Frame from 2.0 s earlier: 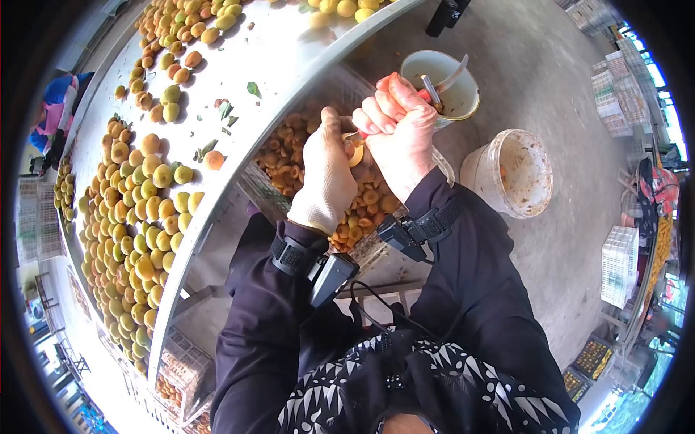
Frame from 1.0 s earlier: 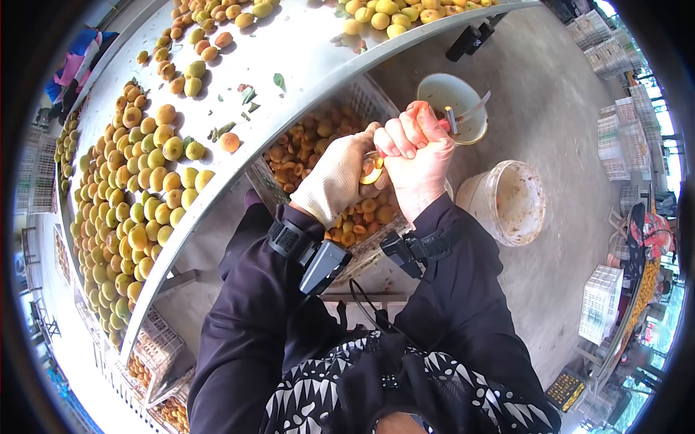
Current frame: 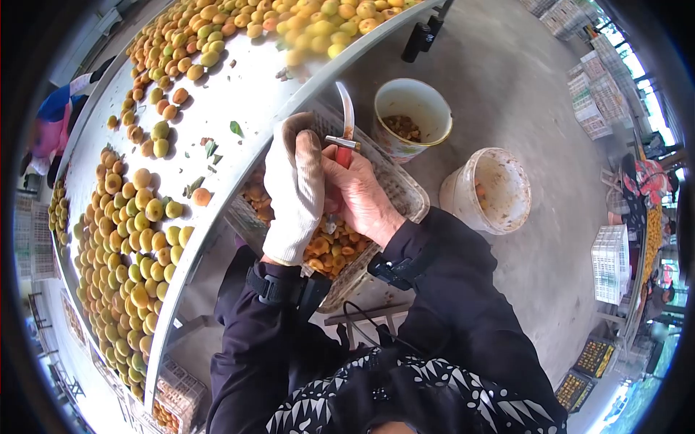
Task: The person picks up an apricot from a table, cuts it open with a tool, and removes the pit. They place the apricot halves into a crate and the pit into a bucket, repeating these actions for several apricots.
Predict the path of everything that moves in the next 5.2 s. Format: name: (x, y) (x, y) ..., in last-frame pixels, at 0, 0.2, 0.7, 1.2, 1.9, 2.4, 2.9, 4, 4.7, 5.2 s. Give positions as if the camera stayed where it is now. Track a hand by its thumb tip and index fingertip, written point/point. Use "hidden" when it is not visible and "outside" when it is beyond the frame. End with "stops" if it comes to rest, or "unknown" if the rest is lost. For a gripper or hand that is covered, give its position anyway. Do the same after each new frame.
red-handled curved pitting knife: (343, 155) (356, 149) (368, 140) (363, 143) (414, 117) (385, 139) (360, 148) (385, 130) (391, 123) (423, 114)
orange apricot half: hidden hidden (320, 149) (308, 155) (307, 163) (318, 169) (318, 175) (324, 180) (327, 172) (310, 165)
apricot pit: hidden hidden (324, 150) (313, 156) (307, 163) (318, 167) hidden hidden hidden (309, 165)
left hand: (303, 136)/(306, 122) (329, 143)/(317, 119) (344, 166)/(318, 124) (333, 165)/(318, 136) (273, 144)/(322, 143) (293, 156)/(326, 152) (326, 194)/(317, 154) (295, 153)/(318, 174) (307, 144)/(331, 154) (284, 138)/(317, 153)
right hand: (317, 152)/(321, 166) (331, 147)/(336, 156) (344, 134)/(345, 148) (328, 144)/(329, 150) (370, 96)/(365, 105) (333, 118)/(331, 124) (304, 136)/(308, 141) (353, 108)/(348, 127) (356, 102)/(348, 115) (395, 83)/(371, 93)

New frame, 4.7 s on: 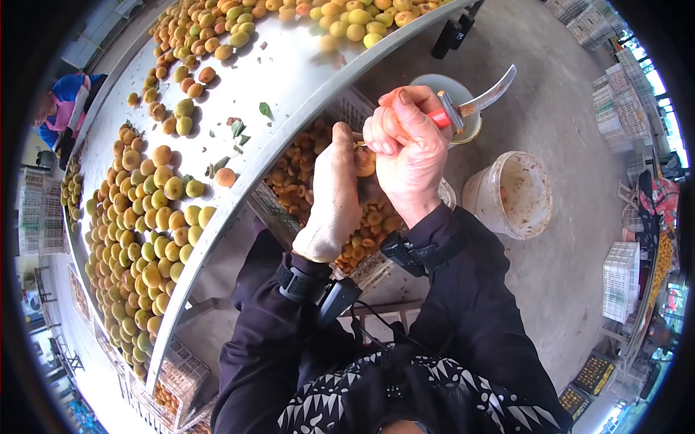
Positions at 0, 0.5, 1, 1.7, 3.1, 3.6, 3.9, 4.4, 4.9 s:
red-handled curved pitting knife: (440, 117) (475, 112) (454, 118) (447, 113) (370, 135) (371, 148) (377, 152) (425, 127) (432, 135)
orange apricot half: (364, 161) (348, 151) (357, 154) (361, 165) (335, 134) (341, 140) (345, 144) (352, 151) (334, 166)
apricot pit: hidden (347, 151) (353, 157) (361, 164) hidden hidden hidden (383, 140) hidden
left hand: (345, 130)/(368, 142) (323, 121)/(355, 140) (326, 122)/(358, 142) (329, 125)/(359, 147) (308, 118)/(338, 126) (351, 138)/(352, 140) (358, 142)/(359, 140) (330, 127)/(367, 132) (343, 177)/(338, 160)
right hand: (406, 91)/(395, 103) (449, 77)/(424, 84) (412, 87)/(403, 96) (421, 88)/(407, 105) (332, 141)/(345, 134) (355, 159)/(368, 145) (367, 158)/(367, 145) (400, 134)/(389, 137) (405, 130)/(411, 134)

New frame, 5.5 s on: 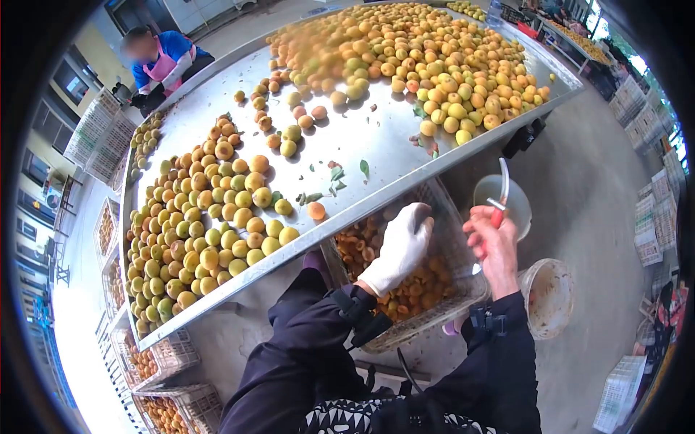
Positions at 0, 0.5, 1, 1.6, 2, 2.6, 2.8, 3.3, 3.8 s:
red-handled curved pitting knife: (497, 215) (475, 214) (463, 216) (449, 221) (444, 222) (438, 222) (438, 223) (436, 226) (426, 238)
whole yellow apricot: (208, 258) (208, 258) (208, 258) (208, 258) (208, 258) (207, 240) (207, 241) (231, 249) (345, 234)
left hand: (428, 218)/(425, 208) (422, 211)/(423, 196) (415, 208)/(413, 192) (366, 224)/(362, 209) (204, 271)/(184, 259) (213, 255)/(195, 231) (213, 259)/(191, 231) (235, 272)/(214, 230) (356, 266)/(331, 208)
right hand: (476, 214)/(475, 212) (456, 217)/(456, 216) (445, 219)/(446, 217) (429, 225)/(429, 223) (424, 226)/(424, 224) (419, 227)/(419, 225) (419, 227)/(419, 226) (419, 231)/(419, 230) (404, 242)/(398, 236)

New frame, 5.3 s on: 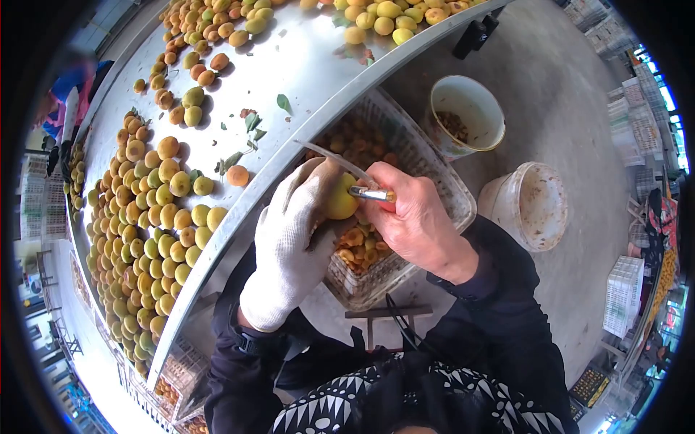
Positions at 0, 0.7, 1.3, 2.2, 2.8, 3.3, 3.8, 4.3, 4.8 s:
red-handled curved pitting knife: (380, 195) (309, 281) (285, 293) (252, 316) (291, 328) (287, 337) (247, 327) (257, 278) (249, 344)
whole yellow apricot: (340, 196) (280, 295) (256, 307) (232, 347) outside outside (194, 424) (191, 407) (200, 403)
left hand: (328, 225)/(334, 167) (292, 308)/(268, 278) (272, 322)/(241, 288) (255, 355)/(223, 331) outside/(213, 414) outside/(182, 410) outside/(179, 397) (199, 416)/(179, 385) (214, 419)/(185, 373)
right hand: (361, 202)/(368, 191) (299, 291)/(306, 286) (278, 296)/(275, 292) (250, 303)/(250, 309) (294, 352)/(301, 320) (298, 359)/(297, 344) (261, 344)/(259, 331) (267, 295)/(268, 284) (259, 353)/(250, 343)

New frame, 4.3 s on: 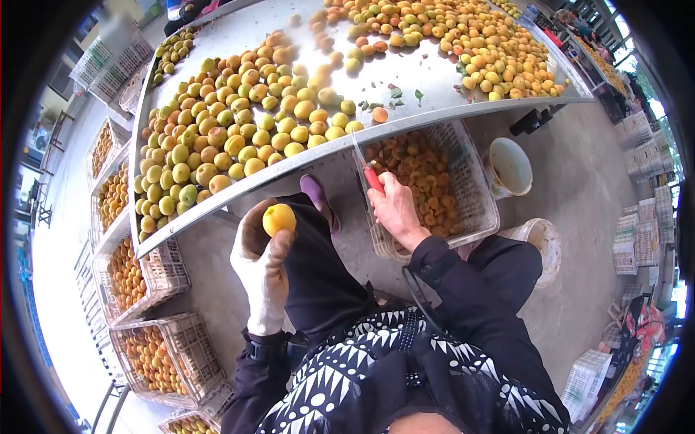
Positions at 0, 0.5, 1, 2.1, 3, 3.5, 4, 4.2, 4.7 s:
red-handled curved pitting knife: (371, 176) (388, 185) (475, 163) (501, 152) (487, 155) (488, 156) (483, 159) stops
whole yellow apricot: (279, 220) (330, 197) (446, 134) (486, 115) (478, 113) (468, 113) (465, 116) (467, 119) (459, 118)
left hand: (285, 231)/(269, 202) (343, 211)/(320, 177) (456, 142)/(441, 117) (494, 133)/(479, 100) (484, 132)/(473, 98) (466, 133)/(467, 96) (464, 136)/(467, 103) (471, 137)/(464, 104) (457, 137)/(461, 104)
right hand: (370, 191)/(375, 184) (397, 190)/(383, 189) (476, 166)/(464, 170) (494, 154)/(494, 152) (478, 158)/(484, 156) (483, 157)/(487, 164) (479, 161)/(481, 167) (473, 160)/(477, 168) (475, 162)/(475, 170)

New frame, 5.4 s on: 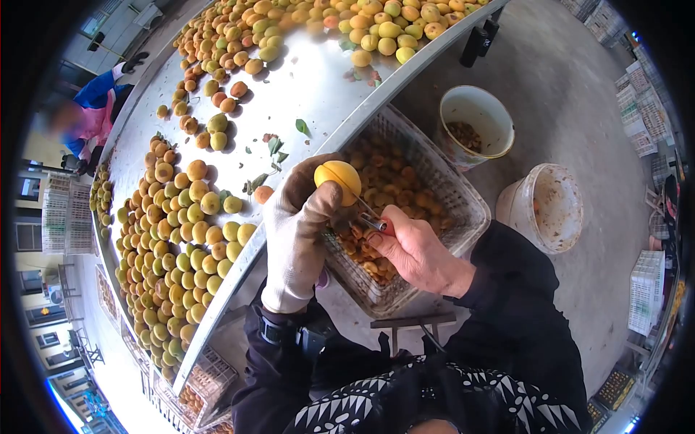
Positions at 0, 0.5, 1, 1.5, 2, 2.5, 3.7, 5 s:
red-handled curved pitting knife: (382, 225) (387, 218) (389, 218) (390, 207) (384, 207) (378, 190) (412, 162) (391, 166)
whole yellow apricot: (338, 182) (341, 177) (350, 178) (351, 176) (351, 175) (360, 169) (375, 173) hidden
left hand: (336, 182)/(332, 163) (358, 181)/(332, 151) (335, 163)/(358, 164) (344, 166)/(341, 154) (314, 156)/(352, 157) (314, 150)/(351, 149) (338, 144)/(361, 157) (352, 156)/(376, 170)
right hand: (369, 239)/(386, 232) (374, 234)/(393, 226) (378, 232)/(397, 222) (379, 222)/(399, 210) (380, 222)/(392, 212) (380, 198)/(382, 182) (386, 145)/(383, 174) (371, 153)/(396, 173)

